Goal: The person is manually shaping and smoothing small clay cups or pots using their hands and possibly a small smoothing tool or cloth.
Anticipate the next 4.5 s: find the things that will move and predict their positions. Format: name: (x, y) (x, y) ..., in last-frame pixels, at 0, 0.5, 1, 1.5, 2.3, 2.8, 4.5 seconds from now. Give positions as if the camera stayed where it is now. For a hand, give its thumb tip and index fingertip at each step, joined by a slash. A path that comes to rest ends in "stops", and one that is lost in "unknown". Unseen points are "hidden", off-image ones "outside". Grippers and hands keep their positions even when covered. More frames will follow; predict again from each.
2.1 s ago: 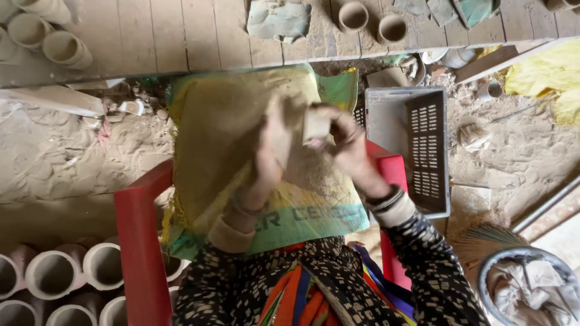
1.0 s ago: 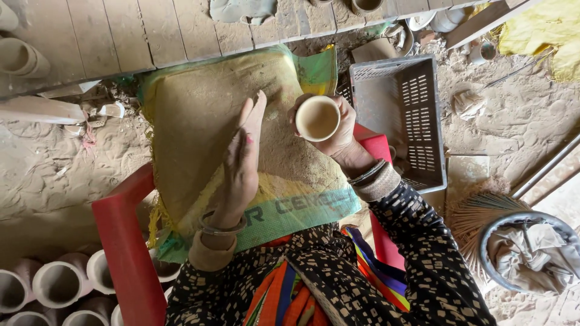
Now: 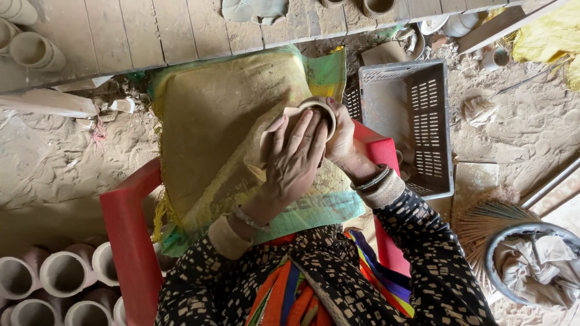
small ribbed clay cup: (317, 118) (318, 118) (322, 113) (322, 118) (320, 123) (320, 120) (289, 126)
pinkish-brown piece of sandpaper: (276, 136) (273, 135) (282, 129) (281, 135) (281, 135) (281, 134) (262, 136)
left hand: (318, 144)/(325, 122) (318, 135)/(317, 114) (321, 139)/(326, 124) (325, 144)/(327, 130) (314, 146)/(323, 132) (316, 144)/(324, 129) (246, 109)/(258, 95)
right hand: (335, 99)/(309, 102) (337, 100)/(315, 103) (339, 98)/(319, 100) (337, 99)/(318, 105) (333, 104)/(315, 110) (332, 102)/(314, 110) (302, 134)/(295, 118)

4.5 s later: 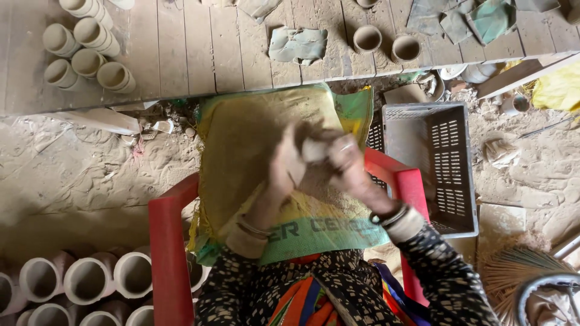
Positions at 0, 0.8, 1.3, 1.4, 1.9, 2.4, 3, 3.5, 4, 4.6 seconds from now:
small ribbed clay cup: (316, 149) (348, 148) (349, 144) (350, 146) (353, 142) (333, 130) (309, 144) (321, 134) stops
pinkish-brown piece of sandpaper: (292, 156) (282, 148) (277, 149) (278, 150) (279, 149) (284, 149) stops
left hand: (280, 130)/(292, 119) (265, 135)/(275, 116) (259, 139)/(272, 118) (260, 140)/(272, 119) (261, 140)/(277, 121) (268, 141)/(282, 122) (264, 139)/(281, 115) (262, 139)/(277, 116) (267, 141)/(282, 120) (270, 144)/(283, 120)
right hand: (327, 158)/(323, 142) (360, 120)/(331, 135) (362, 125)/(335, 128) (362, 125)/(335, 130) (362, 122)/(333, 129) (362, 117)/(332, 106) (317, 169)/(322, 122) (349, 132)/(319, 132) (351, 128)/(315, 137) (346, 133)/(320, 130)

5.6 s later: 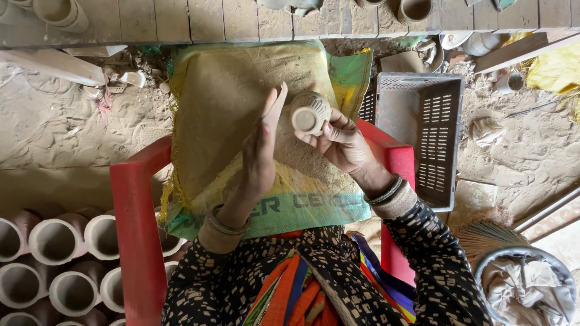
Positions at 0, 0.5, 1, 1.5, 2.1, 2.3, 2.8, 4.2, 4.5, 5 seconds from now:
small ribbed clay cup: (310, 114) (315, 107) (317, 108) (316, 107) (311, 113) (310, 123) (296, 136) (306, 132) (307, 131) (297, 136)
pinkish-brown piece of sandpaper: (275, 113) (283, 116) (279, 113) (275, 111) (280, 110) (282, 110) (287, 109) (277, 118) (279, 119) hidden
left hand: (262, 122)/(273, 89) (321, 139)/(314, 109) (320, 133)/(307, 101) (268, 112)/(277, 94) (285, 133)/(287, 98) (308, 123)/(298, 86) (270, 99)/(288, 72) (314, 152)/(310, 121) (321, 155)/(318, 123) (287, 115)/(291, 97)
right hand: (326, 125)/(316, 106) (329, 120)/(320, 109) (325, 119)/(317, 108) (330, 124)/(321, 106) (316, 137)/(315, 121) (308, 147)/(307, 141) (301, 155)/(299, 146) (309, 143)/(305, 131) (314, 137)/(307, 132) (306, 152)/(301, 141)

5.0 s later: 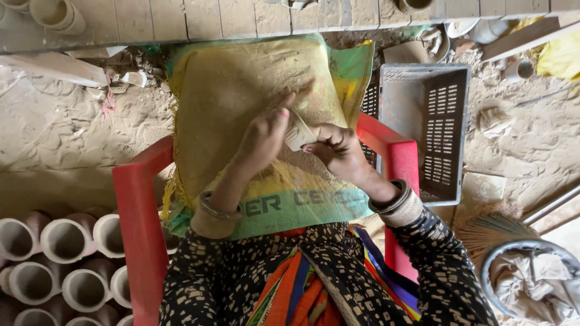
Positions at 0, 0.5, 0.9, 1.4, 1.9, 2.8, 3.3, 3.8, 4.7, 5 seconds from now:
small ribbed clay cup: (298, 131) (306, 127) (306, 131) (306, 137) (307, 132) (308, 122) (301, 126) (295, 130) (288, 131) (276, 152)
pinkish-brown piece of sandpaper: hidden hidden hidden hidden hidden (267, 126) (273, 113) (278, 102) (276, 114) (275, 117)
left hand: (288, 111)/(292, 92) (279, 114)/(301, 94) (254, 121)/(248, 96) (193, 148)/(196, 141) (199, 144)/(205, 140) (246, 122)/(269, 82) (301, 127)/(291, 89) (285, 111)/(283, 75) (268, 132)/(273, 97) (282, 123)/(285, 90)
right hand: (307, 148)/(302, 137) (310, 146)/(307, 139) (321, 156)/(321, 151) (305, 152)/(303, 136) (323, 134)/(319, 129) (323, 141)/(320, 125) (317, 152)/(317, 148) (301, 147)/(301, 141) (287, 157)/(286, 143) (283, 162)/(283, 155)

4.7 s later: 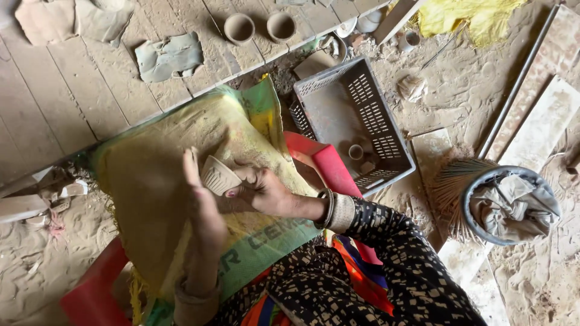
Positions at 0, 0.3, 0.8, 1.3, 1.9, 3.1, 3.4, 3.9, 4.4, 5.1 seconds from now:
small ribbed clay cup: (220, 176) (221, 198) (223, 186) (224, 173) (228, 174) (223, 171) (221, 171) (240, 156) (34, 154) outside
pinkish-brown piece of sandpaper: (199, 167) (200, 171) (192, 172) (184, 173) (176, 189) (189, 189) (192, 189) (119, 195) (137, 211) (131, 227)
left hand: (195, 188)/(189, 154) (208, 173)/(199, 143) (231, 176)/(217, 146) (152, 173)/(171, 138) (154, 199)/(169, 153) (233, 185)/(219, 157) (158, 187)/(176, 170) (75, 196)/(102, 168) (101, 215)/(126, 196) (100, 223)/(129, 195)
right hand: (231, 198)/(222, 187) (231, 204)/(228, 198) (243, 200)/(235, 190) (250, 184)/(240, 176) (249, 189)/(241, 175) (253, 188)/(240, 180) (246, 184)/(222, 182) (261, 163)/(247, 161) (82, 163)/(57, 163) outside

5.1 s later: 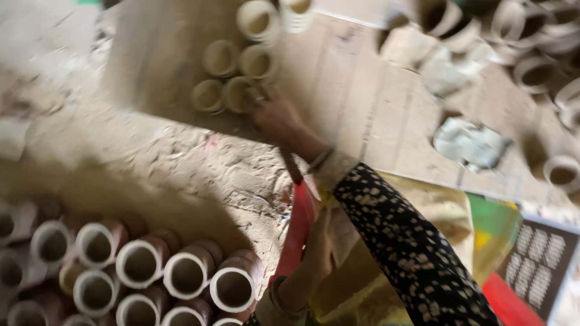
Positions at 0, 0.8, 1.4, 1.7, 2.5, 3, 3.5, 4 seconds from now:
small ribbed clay cup: (239, 94) (284, 85) (284, 85) (284, 85) hidden hidden hidden hidden
pinkish-brown piece of sandpaper: (340, 231) (341, 220) (334, 224) (324, 211) (514, 310) (501, 292) (491, 276) (482, 263)
small ribbed clay cup: (507, 22) (507, 22) (500, 73) (516, 125) outside outside (539, 316) (517, 322)
left hand: (329, 208)/(355, 203) (320, 200)/(340, 203) (314, 202)/(331, 206) (307, 190)/(319, 191) (511, 304)/(531, 272) (531, 322)/(543, 280) (517, 320)/(513, 274) (485, 264)/(488, 233)
right hand: (251, 121)/(245, 102) (447, 83)/(472, 65) (502, 95)/(494, 90) (513, 141)/(491, 132) (498, 319)/(504, 305) (475, 321)/(480, 316) (475, 303)/(479, 298) (472, 312)/(476, 304)

